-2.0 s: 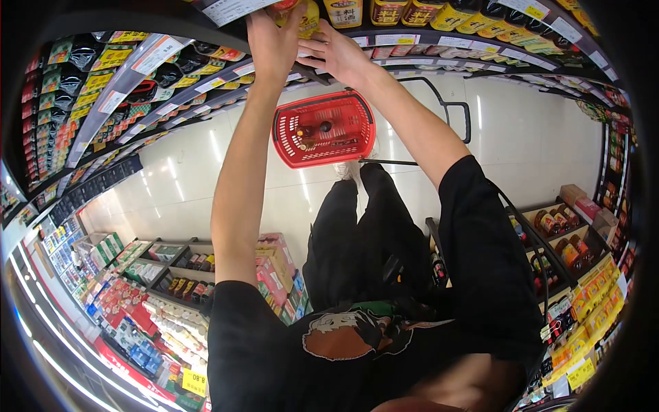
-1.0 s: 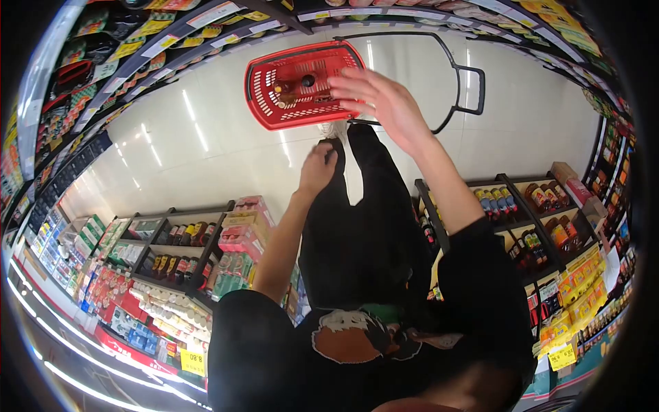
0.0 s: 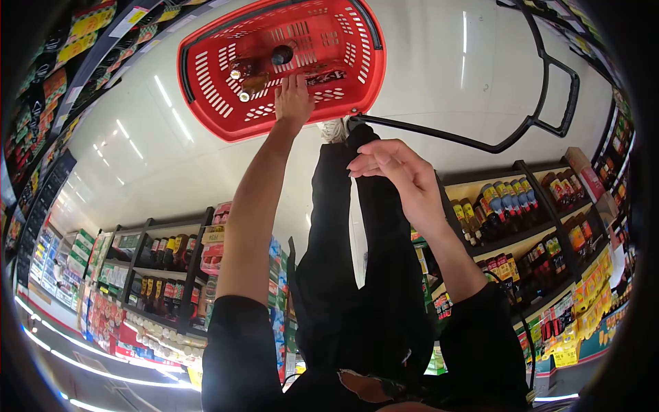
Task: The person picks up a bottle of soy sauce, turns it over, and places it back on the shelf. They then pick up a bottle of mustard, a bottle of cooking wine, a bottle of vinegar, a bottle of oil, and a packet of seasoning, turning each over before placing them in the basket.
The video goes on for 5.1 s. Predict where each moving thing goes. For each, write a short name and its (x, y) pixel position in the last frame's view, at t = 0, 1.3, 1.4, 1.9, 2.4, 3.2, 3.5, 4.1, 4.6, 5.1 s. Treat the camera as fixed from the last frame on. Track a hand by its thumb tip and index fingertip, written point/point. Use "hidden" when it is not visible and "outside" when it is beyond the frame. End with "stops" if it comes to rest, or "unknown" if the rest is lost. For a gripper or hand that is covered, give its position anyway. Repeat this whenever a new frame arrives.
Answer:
amber cooking wine jug with yellow label: (245, 69) (249, 66) (243, 71) (227, 203) (265, 237) (240, 59) (251, 52) (261, 53) (259, 59) (259, 59)
left hand: (311, 94)/(304, 79) (236, 70)/(224, 84) (230, 77)/(218, 88) (169, 227)/(166, 191) (195, 240)/(200, 200) (237, 71)/(225, 58) (253, 66)/(243, 52) (266, 66)/(252, 52) (253, 132)/(253, 126) (323, 227)/(328, 217)
right hand: (384, 153)/(363, 150) (395, 150)/(379, 145) (394, 159)/(377, 154) (345, 173)/(340, 134) (357, 171)/(320, 156) (359, 139)/(348, 136) (359, 140)/(351, 134) (344, 152)/(340, 141) (551, 164)/(554, 159) (506, 155)/(502, 144)

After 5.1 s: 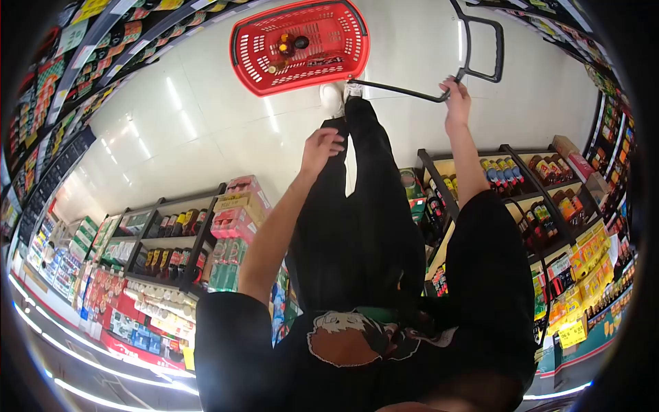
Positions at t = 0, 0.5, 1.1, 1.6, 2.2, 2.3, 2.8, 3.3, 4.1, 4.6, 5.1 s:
red shopping basket with black handle: (300, 47) (301, 53) (321, 66) (336, 58) (389, 52) (401, 50) (451, 52) (491, 62) (544, 79) (567, 86) (567, 83)
amber cooking wine jug with yellow label: (285, 44) (287, 48) (301, 57) (314, 51) (357, 47) (368, 44) (414, 41) (451, 47) (506, 60) (532, 66) (534, 65)
dark vinegar bottle with yellow label: (301, 43) (302, 47) (317, 57) (327, 51) (371, 45) (382, 44) (429, 45) (468, 51) (522, 64) (546, 71) (549, 71)
yellow pepper oil bottle with gold cap: (278, 64) (278, 66) (289, 71) (303, 68) (347, 62) (357, 62) (402, 59) (443, 64) (502, 73) (528, 78) (531, 76)
left hand: (328, 134)/(332, 131) (434, 67)/(408, 44) (485, 125)/(463, 112) (498, 97)/(474, 79) (537, 89)/(520, 74) (543, 90)/(528, 76) (566, 100)/(555, 90) (581, 101)/(573, 95) (604, 115)/(595, 105) (612, 119)/(605, 108) (611, 128)/(607, 117)
right hand: (448, 81)/(447, 78) (388, 110)/(389, 103) (439, 158)/(431, 147) (532, 159)/(522, 151) (575, 140)/(566, 132) (586, 141)/(577, 132) (609, 142)/(603, 135) (615, 149)/(610, 145) (615, 135)/(610, 129) (612, 124)/(609, 116) (609, 119)/(607, 114)

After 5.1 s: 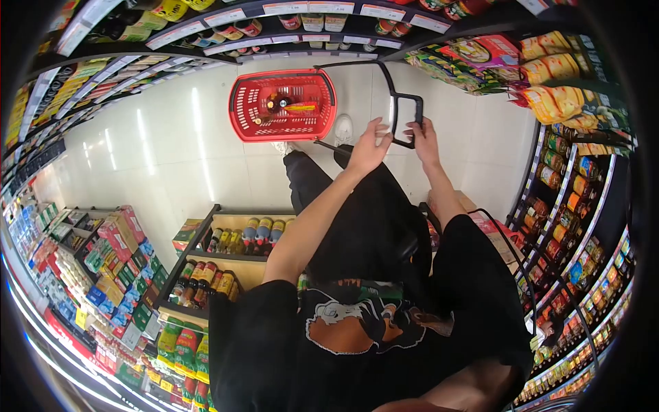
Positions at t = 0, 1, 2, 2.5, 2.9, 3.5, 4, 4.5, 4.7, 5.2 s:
dark vinegar bottle with yellow label: (284, 101) (284, 100) (281, 103) (251, 138) (214, 192) (143, 247) (112, 232) (105, 180) (85, 160) hidden
left hand: (390, 136)/(379, 118) (287, 116)/(280, 111) (279, 113)/(271, 115) (222, 159)/(223, 159) (154, 188)/(169, 185) (58, 184)/(93, 156) unknown
right hand: (414, 124)/(413, 117) (374, 114)/(374, 104) (334, 136)/(335, 131) (300, 138)/(302, 129) (263, 172)/(254, 159) (200, 273)/(184, 242) (177, 257)/(167, 221) (196, 223)/(182, 157) (187, 201)/(177, 127) (86, 39)/(68, 81)

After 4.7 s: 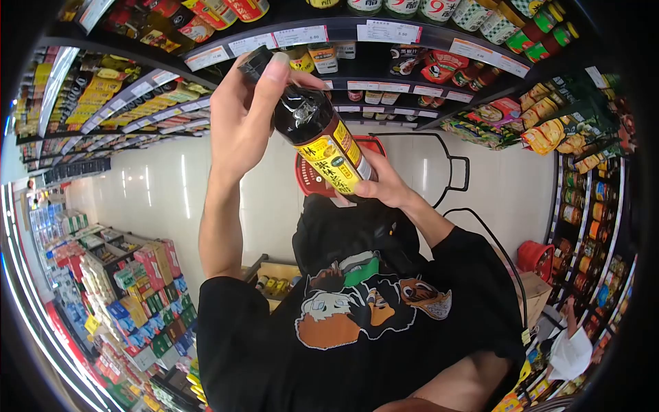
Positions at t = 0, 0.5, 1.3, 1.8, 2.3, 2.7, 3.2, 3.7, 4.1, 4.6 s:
dark vinegar bottle with yellow label: (321, 139) (233, 49) (243, 0) outside outside outside outside outside (279, 0) (282, 4)
left hand: (279, 57)/(292, 69) (210, 36)/(193, 19) outside outside outside outside outside outside outside outside
right hand: (355, 187)/(329, 152) (317, 74)/(263, 89) (290, 5)/(258, 16) outside/(266, 5) outside outside outside (307, 10)/(281, 13) (330, 10)/(310, 8) (342, 19)/(324, 18)

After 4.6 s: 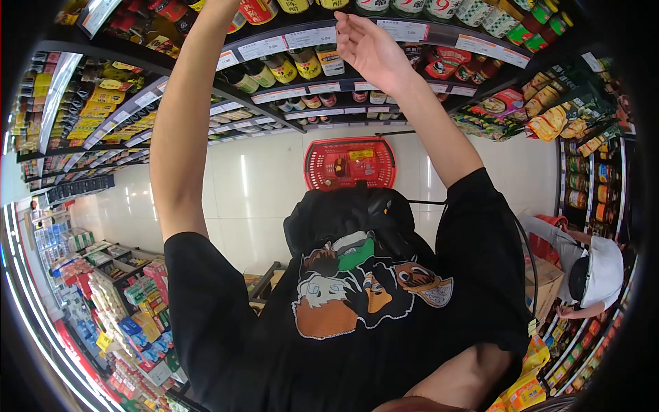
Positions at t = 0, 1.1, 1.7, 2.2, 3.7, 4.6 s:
yellow pepper oil bottle with gold cap: hidden hidden (330, 175) (329, 177) (364, 225) (259, 248)
left hand: outside (343, 159)/(351, 161) (357, 204)/(358, 205) (329, 177)/(320, 182) (341, 263)/(330, 237) (224, 242)/(234, 227)
right hand: (356, 19)/(338, 18) (407, 123)/(391, 125) (390, 190)/(379, 193) (375, 185)/(370, 191) (385, 203)/(368, 189) (271, 271)/(268, 253)

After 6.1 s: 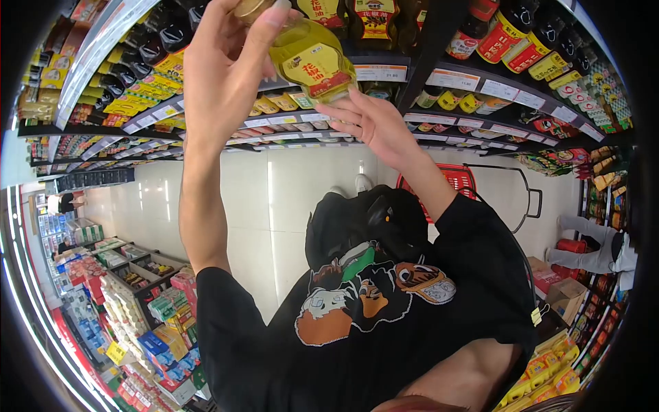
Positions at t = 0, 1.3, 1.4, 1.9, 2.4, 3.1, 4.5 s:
yellow pepper oil bottle with gold cap: (309, 58) (318, 24) (320, 22) (320, 22) (324, 21) (322, 25) hidden
left hand: (283, 12)/outside outside outside outside outside (322, 123)/(315, 110) (432, 275)/(426, 267)
right hand: (358, 87)/(333, 93) (354, 48)/(313, 58) (354, 47)/(313, 56) unknown

